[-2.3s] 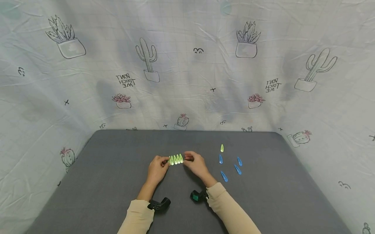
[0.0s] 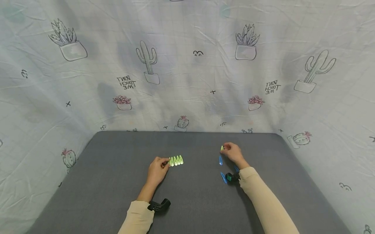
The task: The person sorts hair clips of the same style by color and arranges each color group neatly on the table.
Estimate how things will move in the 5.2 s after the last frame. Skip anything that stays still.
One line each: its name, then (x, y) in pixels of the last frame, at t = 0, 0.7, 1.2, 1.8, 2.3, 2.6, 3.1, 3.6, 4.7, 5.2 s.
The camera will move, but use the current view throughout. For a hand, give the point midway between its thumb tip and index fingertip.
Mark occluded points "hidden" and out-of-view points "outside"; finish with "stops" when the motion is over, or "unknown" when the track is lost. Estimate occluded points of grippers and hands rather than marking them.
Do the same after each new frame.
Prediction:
green hair clip: (222, 149) (224, 149) (223, 150) (212, 156) (197, 164) (190, 162) (186, 158) stops
left hand: (167, 163) (167, 164) (167, 164) (168, 164) (167, 164) (167, 164) (167, 164) (167, 163) (169, 161) (189, 165)
right hand: (222, 149) (222, 149) (222, 148) (210, 156) (195, 163) (189, 162) (184, 158) (183, 158) (191, 160) (216, 161)

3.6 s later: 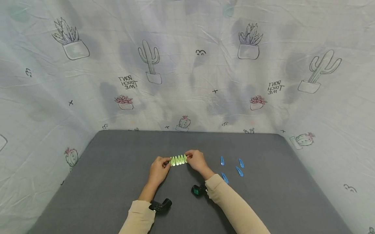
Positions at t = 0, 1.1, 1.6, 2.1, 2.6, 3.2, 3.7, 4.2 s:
left hand: (169, 163) (170, 160) (190, 165) (220, 174) (226, 177) stops
right hand: (184, 158) (192, 160) (217, 161) (243, 163) stops

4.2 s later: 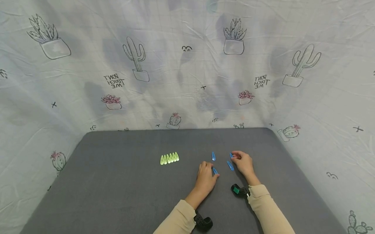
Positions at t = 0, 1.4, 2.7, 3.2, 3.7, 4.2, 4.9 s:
blue hair clip: (215, 172) (203, 169) (163, 170) stops
blue hair clip: (232, 156) (231, 156) (231, 157) (231, 156) (232, 156) (232, 153) (198, 161)
left hand: (215, 172) (201, 168) (160, 170) stops
right hand: (231, 156) (231, 156) (231, 157) (231, 157) (232, 156) (231, 154) (197, 160)

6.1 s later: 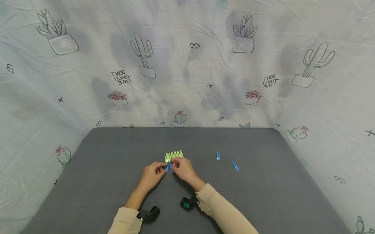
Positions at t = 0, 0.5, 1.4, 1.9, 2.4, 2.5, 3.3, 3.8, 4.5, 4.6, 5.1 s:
blue hair clip: (236, 166) (236, 166) (236, 166) (236, 166) (236, 166) (236, 165) (235, 165) (230, 167) (207, 171) (203, 171) (186, 172)
right hand: (169, 166) (168, 166) (202, 159) (225, 162) (235, 164) (235, 164) (235, 165) (229, 166) (205, 169) (201, 170) (185, 171)

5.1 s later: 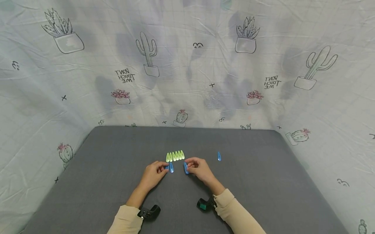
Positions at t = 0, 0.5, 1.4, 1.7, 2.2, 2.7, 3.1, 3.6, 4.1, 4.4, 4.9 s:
blue hair clip: (186, 168) (177, 167) stops
blue hair clip: (219, 157) (219, 157) (219, 157) (219, 157) (219, 156) (218, 155) (218, 155) (218, 155) (214, 160) (206, 162) (187, 165)
right hand: (184, 167) (175, 166) (178, 162) (187, 159) (206, 155) (218, 155) (218, 155) (217, 156) (213, 158) (204, 161) (185, 163)

